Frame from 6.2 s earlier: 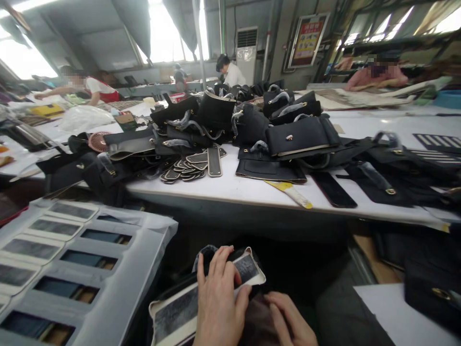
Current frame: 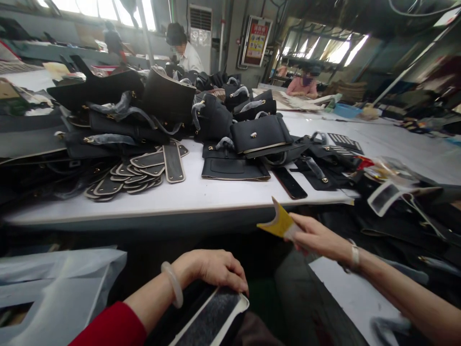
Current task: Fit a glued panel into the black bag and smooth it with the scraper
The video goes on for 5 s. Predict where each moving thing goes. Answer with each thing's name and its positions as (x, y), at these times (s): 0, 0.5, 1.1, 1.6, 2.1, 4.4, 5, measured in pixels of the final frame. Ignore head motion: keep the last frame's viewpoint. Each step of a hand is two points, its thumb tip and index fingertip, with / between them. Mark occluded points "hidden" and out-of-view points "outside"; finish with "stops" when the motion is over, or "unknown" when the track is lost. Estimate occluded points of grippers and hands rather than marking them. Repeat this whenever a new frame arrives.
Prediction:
black bag with white-edged panel: (205, 315) (213, 305) (218, 296) (217, 300) (216, 300) (207, 322) (215, 307)
yellow scraper: (283, 225) (268, 306) (259, 298) (254, 295) (251, 294) (280, 303) (237, 259)
left hand: (244, 294)/(246, 295) (249, 297)/(255, 290) (253, 282)/(257, 290) (238, 301)/(256, 284) (241, 304)/(255, 284) (231, 267)/(234, 271) (228, 271)/(239, 278)
right hand: (292, 236)/(282, 231) (263, 318)/(277, 340) (256, 311)/(270, 334) (252, 306)/(263, 322) (252, 309)/(263, 328) (261, 306)/(244, 302) (232, 268)/(219, 276)

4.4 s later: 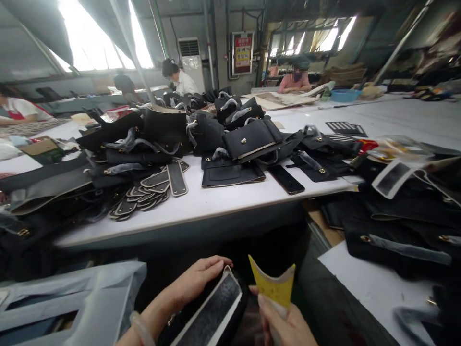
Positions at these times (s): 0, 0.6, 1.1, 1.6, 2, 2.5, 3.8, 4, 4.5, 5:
black bag with white-edged panel: (209, 310) (218, 300) (218, 294) (216, 303) (216, 303) (217, 300) (216, 311) (216, 315) (207, 337) (206, 330)
yellow scraper: (274, 291) (237, 258) (239, 259) (240, 261) (242, 262) (234, 260) (241, 272) (242, 275) (245, 293) (251, 295)
left hand: (227, 262)/(234, 267) (223, 265)/(237, 272) (222, 272)/(234, 277) (221, 269)/(232, 276) (219, 274)/(218, 257) (218, 275)/(212, 251) (218, 276)/(226, 276) (217, 276)/(225, 279) (216, 278)/(227, 287) (219, 278)/(230, 272)
right hand: (258, 296)/(249, 297) (232, 265)/(225, 276) unknown

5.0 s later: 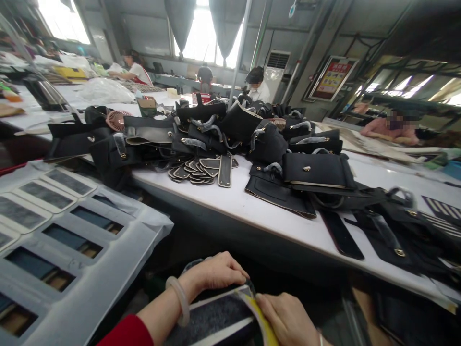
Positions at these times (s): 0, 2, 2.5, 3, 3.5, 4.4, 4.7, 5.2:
black bag with white-edged panel: (215, 317) hidden hidden (165, 330) (154, 337) (156, 336) (149, 340) (157, 330)
yellow scraper: (264, 322) hidden (177, 291) (162, 301) (163, 321) (165, 307) (160, 304) (141, 310)

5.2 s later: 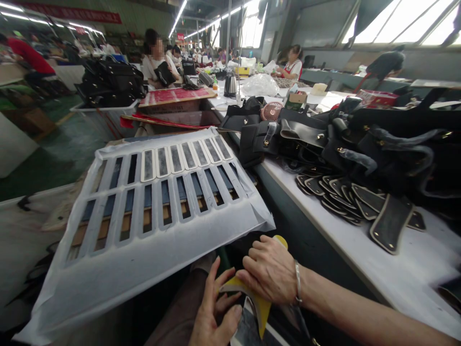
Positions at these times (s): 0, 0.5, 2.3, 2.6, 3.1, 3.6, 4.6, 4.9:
black bag with white-edged panel: (259, 330) (262, 325) (265, 329) (267, 326) (267, 327) (265, 331) (263, 339) (262, 344)
yellow scraper: (256, 296) (259, 295) (242, 261) (263, 282) (259, 292) (260, 297) (266, 309) (268, 317)
left hand: (235, 303)/(214, 263) (240, 307)/(237, 281) (239, 301)/(244, 278) (237, 298)/(230, 265) (236, 302)/(238, 273) (237, 306)/(239, 284) (241, 307)/(251, 282) (242, 306)/(254, 282)
right hand: (238, 272)/(252, 274) (236, 279)/(252, 275) (235, 259)/(242, 263) (241, 260)/(258, 268) (231, 278)/(247, 275) (232, 278)/(250, 279) (237, 279)/(255, 286) (239, 277)/(254, 291)

